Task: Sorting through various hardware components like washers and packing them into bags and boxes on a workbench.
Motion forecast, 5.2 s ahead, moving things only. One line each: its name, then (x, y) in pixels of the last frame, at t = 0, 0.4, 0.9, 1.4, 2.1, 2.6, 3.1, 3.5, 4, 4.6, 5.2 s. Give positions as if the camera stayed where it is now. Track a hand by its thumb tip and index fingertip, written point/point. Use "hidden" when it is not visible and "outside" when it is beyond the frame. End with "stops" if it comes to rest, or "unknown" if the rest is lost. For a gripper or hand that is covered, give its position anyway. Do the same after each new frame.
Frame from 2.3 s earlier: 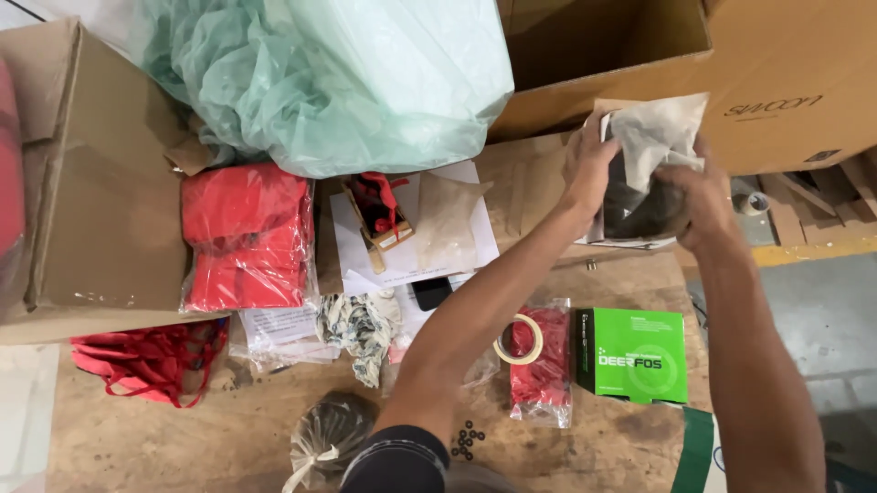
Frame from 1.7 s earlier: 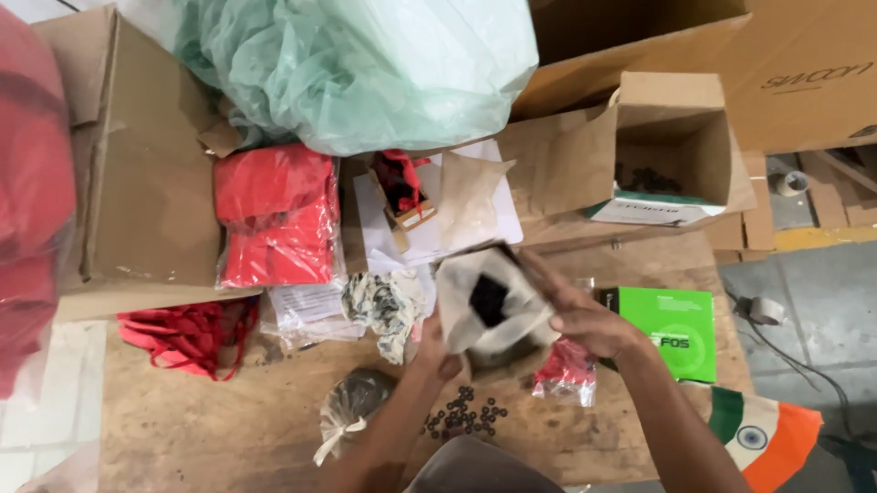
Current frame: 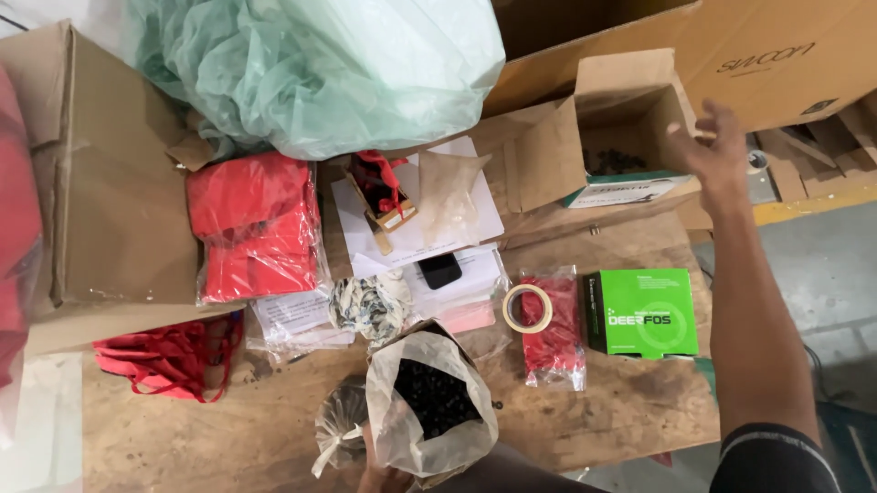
open carton lined with a plastic bag of black parts: (430, 403) (434, 436) (439, 437) (432, 438) (432, 442) (430, 440) (423, 442) (426, 433) (419, 428) (422, 426) (497, 338)
white and teal Fujistar box: (623, 148) (607, 187) (576, 204) (557, 222) (603, 182) (589, 203) (610, 173) (610, 172) (605, 167) (613, 162) (585, 165)
left hand: (396, 474)/(403, 461) (408, 433)/(417, 406) (416, 435)/(428, 411) (414, 435)/(430, 412) (408, 437)/(421, 422) (402, 434)/(420, 417) (400, 434)/(416, 415) (399, 430)/(411, 410) (396, 425)/(405, 399) (395, 422)/(407, 401) (457, 320)/(456, 276)
right hand: (674, 130)/(705, 102) (650, 108)/(678, 74) (606, 193)/(592, 116) (577, 212)/(578, 134) (603, 167)/(604, 154) (608, 191)/(626, 133) (609, 181)/(615, 147) (674, 140)/(681, 135) (674, 145)/(681, 142) (561, 146)/(606, 93) (705, 181)/(727, 155)

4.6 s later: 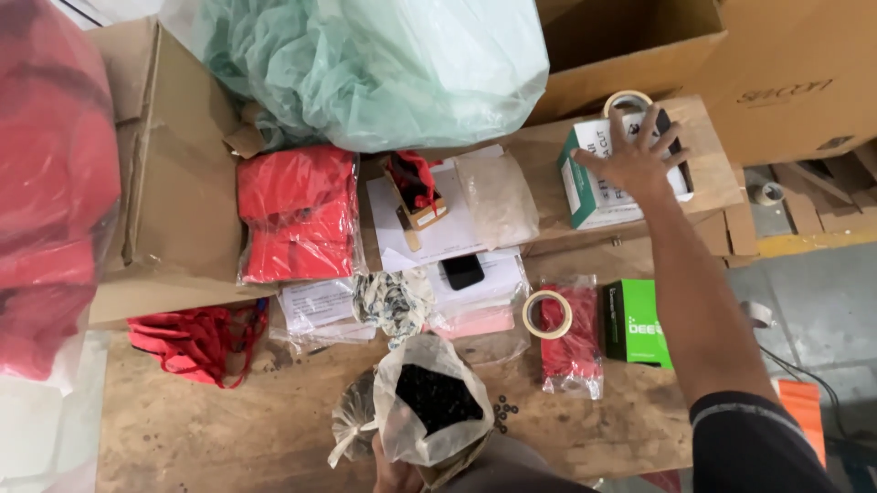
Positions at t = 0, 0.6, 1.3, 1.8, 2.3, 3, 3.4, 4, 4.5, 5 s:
open carton lined with a plastic bag of black parts: (433, 405) (517, 301) (668, 144) (662, 150) (641, 147) (606, 142) stops
white and teal Fujistar box: (621, 168) (593, 173) stops
small brown cardboard box: (417, 194) (417, 194) (417, 194) (417, 194) (417, 194) (417, 194) (413, 201) (460, 300) (531, 169) (520, 185)
small red fabric pouch with dark strip: (414, 178) (414, 178) (414, 178) (414, 178) (414, 178) (414, 178) (417, 181) (471, 287) (536, 152) (527, 172)
empty translucent plastic bag: (496, 196) (496, 196) (496, 196) (496, 196) (496, 196) (496, 196) (496, 196) (496, 196) (496, 196) (437, 255)
left hand: (403, 410)/(415, 392) (474, 300)/(473, 264) (622, 142)/(586, 121) (614, 142)/(594, 120) (434, 277)/(425, 260) (427, 324)/(430, 312) (429, 378)/(427, 363) (436, 376)/(438, 364) (492, 298)/(483, 269) (446, 284)/(438, 268)
right hand: (573, 155)/(614, 111) (704, 185)/(723, 164) (679, 127)/(664, 119) (685, 146)/(692, 130) unknown

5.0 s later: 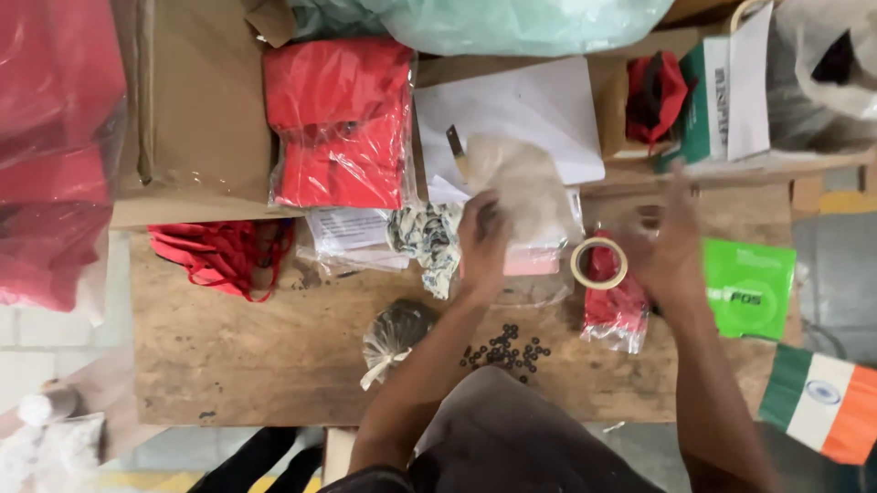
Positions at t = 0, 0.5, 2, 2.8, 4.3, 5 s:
empty translucent plastic bag: (523, 189) (627, 414) (634, 460) (653, 442) hidden hidden
left hand: (513, 219)/(507, 198) (509, 376)/(506, 343) (538, 471)/(533, 447) (476, 490)/(486, 468) (496, 440)/(502, 417) (525, 384)/(514, 360)
right hand: (622, 231)/(675, 164) (610, 414)/(617, 387) (680, 473)/(678, 467) (678, 450)/(664, 417) (590, 351)/(580, 344) (529, 338)/(529, 339)

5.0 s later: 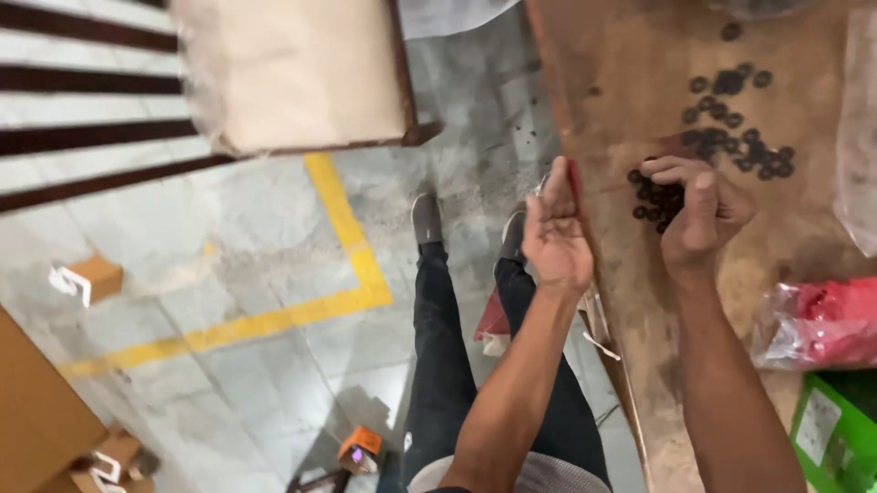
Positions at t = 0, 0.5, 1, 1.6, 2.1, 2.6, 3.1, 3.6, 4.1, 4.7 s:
bunch of small black washers: (702, 157) (733, 123) (672, 137) (547, 192) (551, 171) (544, 182) (569, 186) outside hidden outside
left hand: (530, 199)/(563, 169) (532, 196)/(566, 193) (521, 173)/(556, 140) (522, 166)/(551, 144) (519, 149)/(559, 121) (518, 145)/(559, 120) (532, 158)/(557, 175) outside unknown
right hand: (706, 176)/(663, 179) (649, 220)/(609, 218) (715, 127)/(672, 130) (569, 172)/(551, 188) (738, 38)/(699, 47) (554, 146)/(540, 173) (700, 193)/(647, 198) outside/(818, 384) outside outside

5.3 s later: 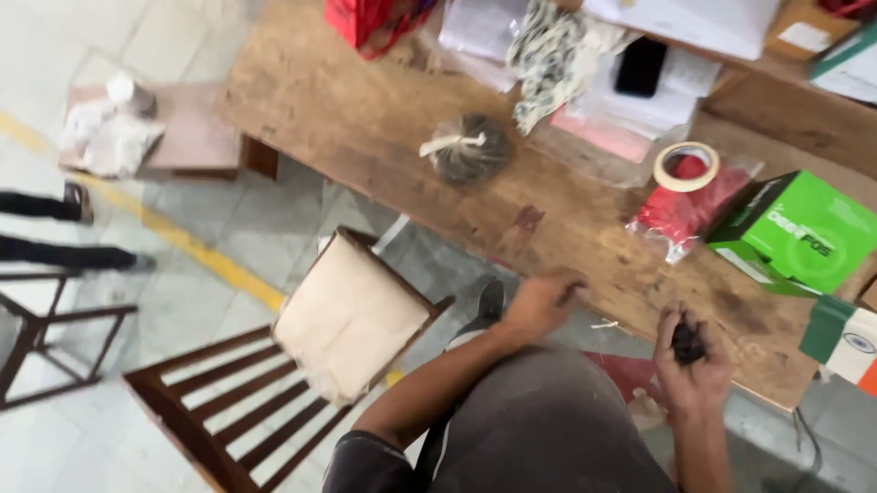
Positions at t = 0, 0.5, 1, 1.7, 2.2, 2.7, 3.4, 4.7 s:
small red fabric pouch with dark strip: (839, 5) (839, 5) (839, 5) outside outside outside outside outside
bunch of small black washers: (688, 342) (659, 288) (721, 281) (685, 277) (775, 77) (704, 122) (700, 136) (759, 56)
left hand: (579, 293)/(587, 283) (440, 277)/(442, 270) (680, 116)/(694, 90) outside outside outside outside outside
right hand: (708, 323)/(696, 315) (681, 268)/(667, 260) (741, 265)/(731, 256) (703, 264)/(692, 256) (797, 62)/(783, 59) (718, 112)/(707, 105) (714, 125)/(704, 116) (779, 38)/(760, 35)

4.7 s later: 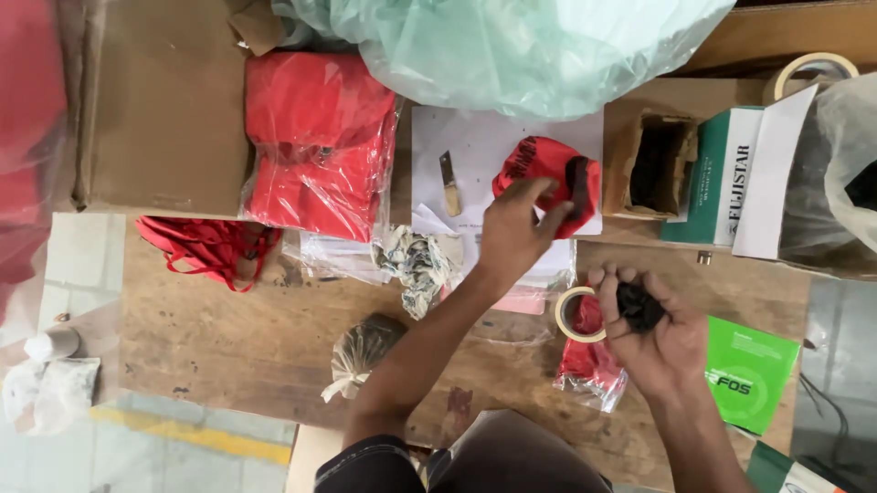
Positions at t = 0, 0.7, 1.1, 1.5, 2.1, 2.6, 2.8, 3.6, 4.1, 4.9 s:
small brown cardboard box: (655, 167) (655, 167) (655, 167) (655, 167) (655, 167) (655, 167) (655, 167) (655, 167) (639, 177) (557, 149)
small red fabric pouch with dark strip: (551, 185) (550, 180) (543, 185) (533, 188) (530, 185) (518, 191) (524, 197) (654, 149) (656, 171) (555, 151)
bunch of small black washers: (637, 305) (611, 235) (666, 201) (674, 192) hidden hidden hidden hidden hidden hidden
left hand: (566, 204)/(556, 184) (532, 186)/(523, 166) (524, 183)/(519, 169) (517, 197)/(514, 183) (518, 199)/(513, 185) (513, 196)/(508, 184) (516, 191)/(519, 179) (545, 270)/(554, 253) (485, 326)/(490, 313) (471, 344)/(477, 330)
right hand: (653, 278)/(632, 276) (625, 206)/(600, 201) (690, 176)/(674, 164) (707, 168)/(697, 161) (704, 129)/(670, 161) (688, 155)/(681, 147) (566, 235)/(587, 194) (658, 176)/(707, 127) (632, 192)/(659, 168) (545, 182)/(567, 154)

